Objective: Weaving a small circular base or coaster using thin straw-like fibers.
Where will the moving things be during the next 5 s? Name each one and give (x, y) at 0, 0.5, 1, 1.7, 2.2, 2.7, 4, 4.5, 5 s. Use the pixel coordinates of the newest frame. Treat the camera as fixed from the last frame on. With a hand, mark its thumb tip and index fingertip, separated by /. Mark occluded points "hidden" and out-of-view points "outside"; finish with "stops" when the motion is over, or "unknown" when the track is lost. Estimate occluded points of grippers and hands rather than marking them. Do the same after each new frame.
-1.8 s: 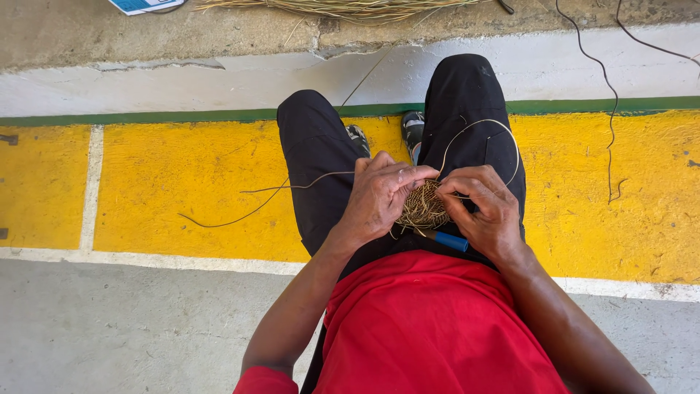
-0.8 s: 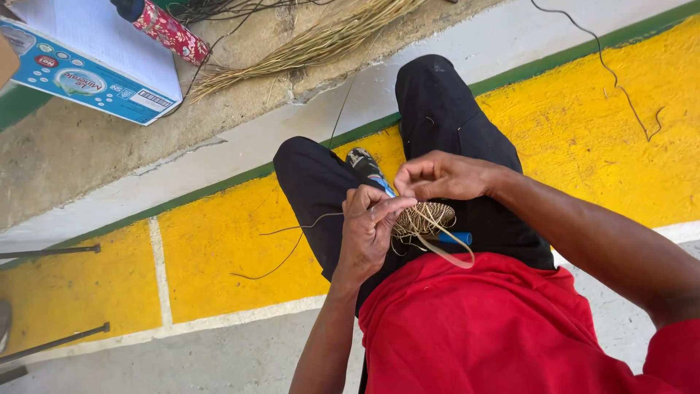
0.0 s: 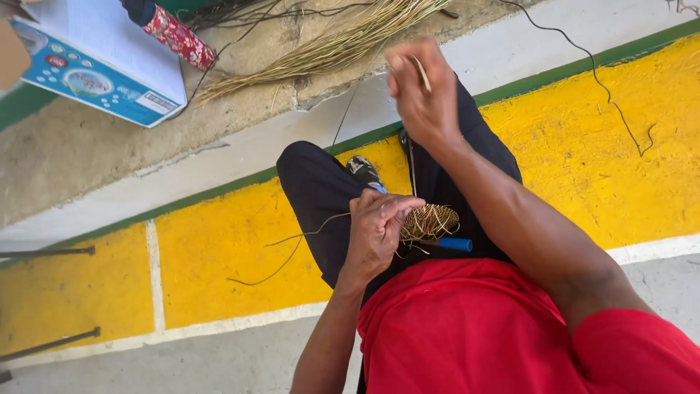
round woven straw coaster: (424, 221) (417, 217) (413, 219) (412, 226) (418, 228) (412, 213) (409, 221) (409, 224) (417, 226)
thin straw weaving strand: (412, 164) (423, 133) (436, 139) (433, 161) (479, 268) (431, 222) (434, 148) (432, 156) (471, 240)
left hand: (411, 208)/(421, 202) (398, 197)/(405, 190) (398, 203)/(410, 189) (394, 213)/(410, 195) (403, 225)/(415, 212) (397, 200)/(406, 192) (397, 203)/(405, 194) (399, 206)/(408, 194) (399, 218)/(408, 204)
right hand: (396, 63)/(393, 68) (489, 30)/(468, 29) (427, 209)/(426, 204) (422, 216)/(419, 207) (414, 210)/(408, 210) (406, 179)/(402, 180) (427, 216)/(425, 209) (421, 216)/(420, 208) (416, 207)/(410, 205)

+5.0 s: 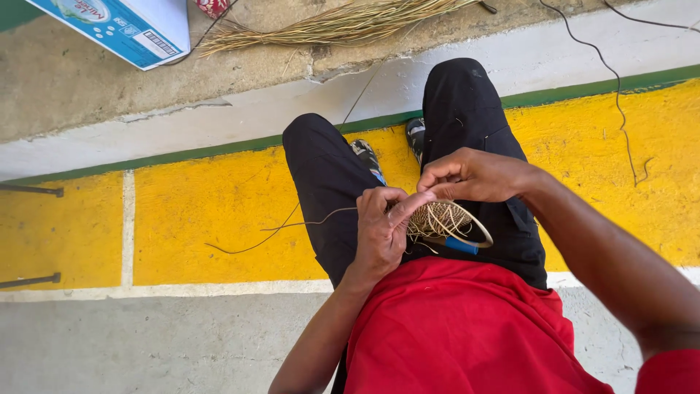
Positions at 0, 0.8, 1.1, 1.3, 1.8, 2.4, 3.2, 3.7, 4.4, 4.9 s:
round woven straw coaster: (435, 219) (436, 220) (438, 212) (443, 211) (442, 209) (428, 209) (427, 227) (423, 229) (436, 217) (437, 217)
thin straw weaving strand: (485, 239) (461, 240) (457, 229) (412, 152) (417, 133) (473, 134) (484, 212) (490, 276) (440, 174) (436, 135)
left hand: (416, 208)/(431, 194) (421, 206)/(432, 194) (421, 200)/(431, 190) (426, 198)/(437, 189) (421, 186)/(426, 173) (412, 195)/(429, 182) (418, 212)/(425, 206) (428, 240)/(426, 234) (425, 196)/(429, 191) (422, 195)/(427, 191)
right hand: (433, 199)/(425, 196) (434, 190)/(429, 190) (425, 176)/(422, 176) (390, 98)/(388, 105) outside (453, 202)/(458, 193) (450, 220)/(447, 211) (445, 223)/(441, 220) (441, 120)/(434, 130) (450, 43)/(438, 51)

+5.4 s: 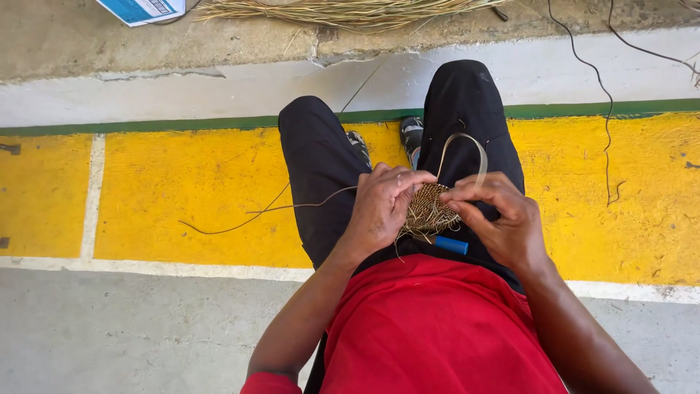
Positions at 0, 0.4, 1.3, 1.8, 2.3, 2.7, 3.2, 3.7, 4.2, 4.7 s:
thin straw weaving strand: (468, 137) (473, 138) (463, 167) (427, 159) (436, 169) (436, 100) (459, 129) (457, 149) (453, 157) (450, 159)
right hand: (452, 207)/(460, 193) (446, 195)/(453, 191) (438, 204)/(436, 195) (437, 142)/(433, 143) (434, 146)/(426, 148) (432, 71)/(422, 73) (479, 205)/(481, 188) (438, 200)/(440, 191) (433, 203)/(434, 195) (432, 201)/(433, 194)

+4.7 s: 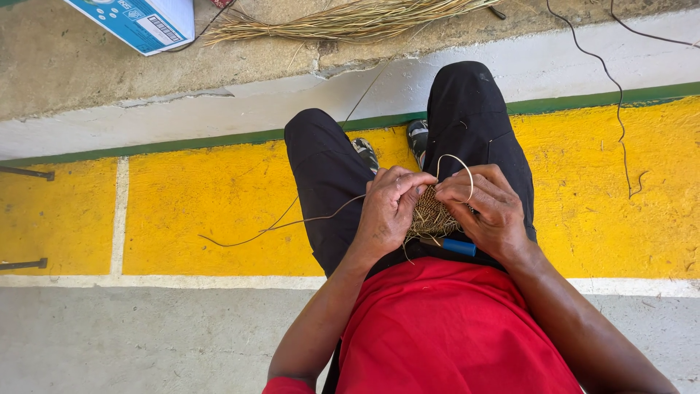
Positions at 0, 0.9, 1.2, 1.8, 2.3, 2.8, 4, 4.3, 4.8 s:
round woven straw coaster: (429, 213) (433, 211) (434, 215) (437, 216) (437, 209) (431, 210) (425, 213) (425, 212) (424, 200)
thin straw weaving strand: (456, 158) (460, 215) (448, 241) (447, 224) (431, 152) (453, 125) (448, 150) (447, 155) (413, 146)
left hand: (424, 187)/(433, 177) (424, 196)/(437, 185) (424, 200)/(438, 192) (427, 195)/(439, 191) (426, 190)/(437, 187) (420, 187)/(429, 183) (421, 189)/(423, 184) (421, 189)/(422, 186) (418, 185)/(408, 177)
right hand: (440, 201)/(441, 193) (448, 187)/(439, 180) (437, 195)/(429, 191) (438, 181)/(435, 180) (444, 23)/(441, 28) (475, 193)/(478, 175) (436, 200)/(439, 192) (437, 202)/(441, 194) (444, 257)/(445, 236)

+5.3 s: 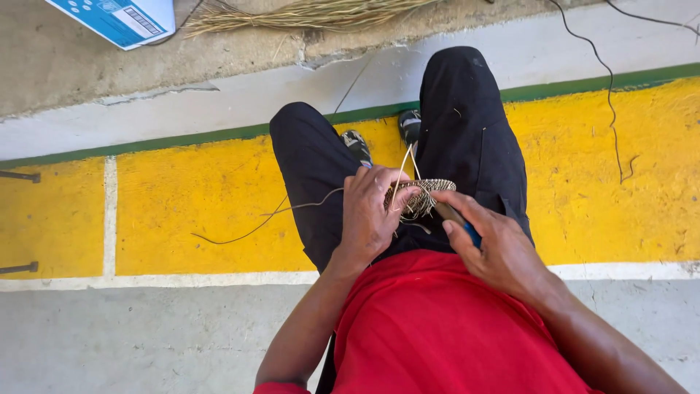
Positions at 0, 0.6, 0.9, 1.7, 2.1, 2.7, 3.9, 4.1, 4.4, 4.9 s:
blue-handled knife: (459, 223) (454, 230) (455, 224) (452, 226) (444, 217) (458, 220) (455, 217) (454, 224) stops
thin straw weaving strand: (408, 151) (401, 168) (397, 158) (404, 161) (402, 164) (437, 146) (440, 150) (446, 149) stops
left hand: (416, 189)/(406, 179) (418, 199)/(409, 191) (417, 200)/(403, 189) (417, 201)/(403, 189) (416, 203)/(402, 189) (415, 190)/(405, 181) (419, 194)/(412, 185) stops
right hand: (447, 223)/(438, 189) (439, 228)/(429, 196) (441, 230)/(428, 195) (439, 231)/(425, 196) (438, 224)/(426, 197) (447, 220)/(440, 186) (443, 222)/(437, 190) (441, 228)/(431, 191) stops

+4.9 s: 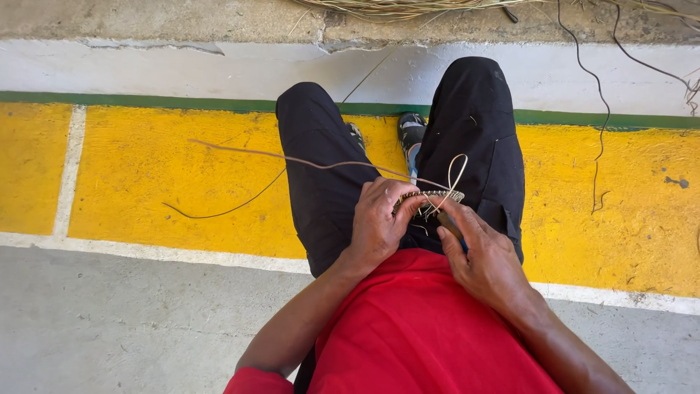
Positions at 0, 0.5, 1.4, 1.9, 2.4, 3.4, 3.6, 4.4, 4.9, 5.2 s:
round woven straw coaster: (425, 201) (423, 196) (418, 193) (421, 200) (420, 199) (418, 199) (418, 199) (418, 199) (409, 188) (413, 196)
blue-handled knife: (454, 230) (454, 226) (455, 225) (458, 231) (455, 236) (452, 235) (452, 236) (451, 235) (453, 238) (458, 258)
thin straw weaving strand: (460, 158) (463, 153) (476, 143) (480, 155) (469, 155) (464, 159) (466, 160) (464, 159) (457, 152) (436, 131)
left hand: (424, 200)/(416, 190) (419, 195)/(408, 183) (415, 195)/(411, 184) (419, 204)/(416, 192) (417, 203)/(415, 192) (414, 206)/(413, 192) (414, 208)/(414, 193) (415, 211)/(414, 192) (406, 193)/(402, 176) (393, 181)/(391, 168)
right hand: (439, 232)/(437, 197) (439, 230)/(432, 193) (440, 227)/(436, 193) (440, 233)/(436, 200) (436, 234)/(431, 197) (432, 235)/(424, 197) (434, 236)/(426, 199) (433, 239)/(422, 201) (434, 245)/(428, 207) (449, 261)/(448, 232)

